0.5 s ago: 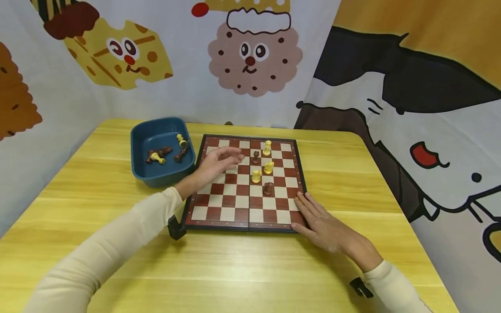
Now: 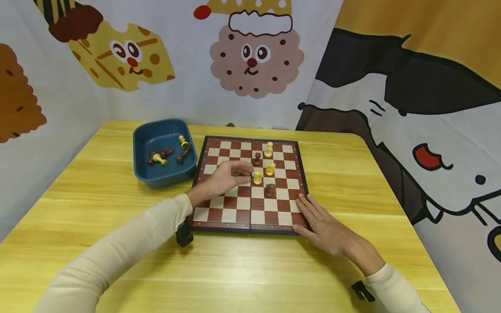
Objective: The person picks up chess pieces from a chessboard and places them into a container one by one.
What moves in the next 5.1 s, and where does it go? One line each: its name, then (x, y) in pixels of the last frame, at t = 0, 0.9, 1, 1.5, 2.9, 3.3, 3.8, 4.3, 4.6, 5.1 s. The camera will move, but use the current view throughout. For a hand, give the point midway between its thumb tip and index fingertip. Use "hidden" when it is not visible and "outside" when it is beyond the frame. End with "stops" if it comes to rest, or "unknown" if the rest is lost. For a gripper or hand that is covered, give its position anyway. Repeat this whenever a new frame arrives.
cream chess pawn: (258, 178) (258, 179) (258, 179) (256, 177) (226, 153) (209, 150) (185, 148) (186, 167) stops
left hand: (253, 173) (260, 175) (260, 175) (259, 174) (227, 149) (208, 145) (183, 143) (180, 135) (184, 136) (210, 140)

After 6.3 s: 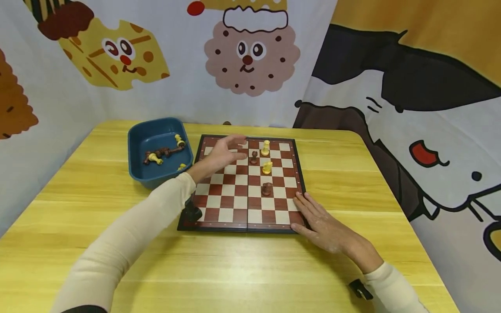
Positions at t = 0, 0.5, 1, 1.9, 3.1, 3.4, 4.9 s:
brown chess pawn: (254, 157) (254, 157) (255, 158) (253, 151) (224, 145) (213, 144) (159, 167)
left hand: (248, 145) (260, 153) (259, 156) (257, 148) (225, 139) (215, 138) (167, 138)

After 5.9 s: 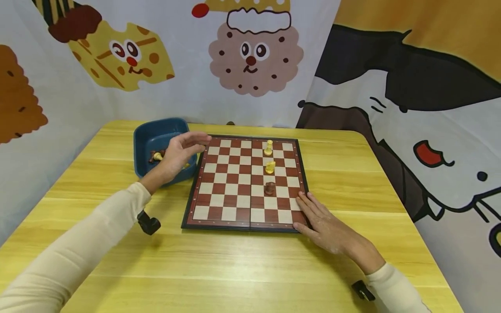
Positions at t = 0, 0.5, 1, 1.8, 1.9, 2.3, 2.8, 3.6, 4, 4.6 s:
brown chess knight: (270, 188) (270, 188) (270, 188) (270, 188) (269, 188) (270, 188) (268, 182) (240, 174) (219, 161) (193, 157)
left hand: (207, 140) (232, 155) (259, 177) (274, 187) (274, 188) (274, 188) (272, 182) (244, 171) (223, 159) (195, 153)

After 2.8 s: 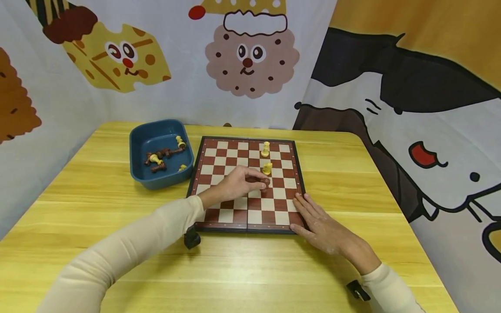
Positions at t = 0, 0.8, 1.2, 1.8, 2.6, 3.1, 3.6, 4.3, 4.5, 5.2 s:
brown chess knight: (265, 183) (237, 175) (216, 162) (190, 158) (159, 172) stops
left hand: (269, 183) (241, 172) (220, 160) (192, 154) (175, 145) (199, 144) (223, 148) (254, 162) (259, 165) (272, 166)

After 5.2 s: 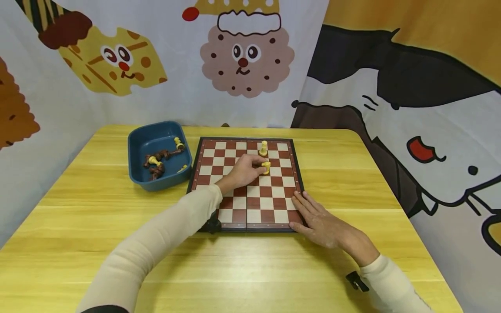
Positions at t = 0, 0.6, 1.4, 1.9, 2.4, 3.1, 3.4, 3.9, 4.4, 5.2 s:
cream chess knight: (265, 168) (264, 159) (232, 144) (187, 140) (178, 159) stops
left hand: (270, 165) (267, 155) (236, 141) (189, 136) (172, 135) (203, 128) (217, 126) (244, 133) (263, 138) (268, 145)

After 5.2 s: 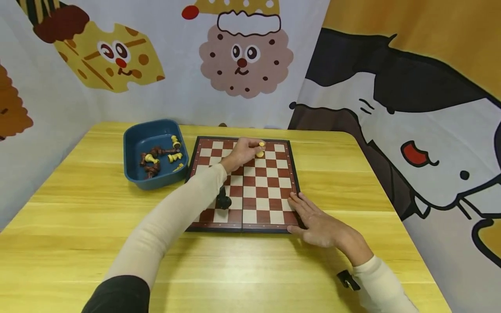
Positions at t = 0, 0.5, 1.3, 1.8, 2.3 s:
tall cream chess piece: (261, 150) (257, 147) (221, 137) (179, 137) (160, 149)
left hand: (266, 145) (261, 142) (226, 133) (182, 131) (159, 134)

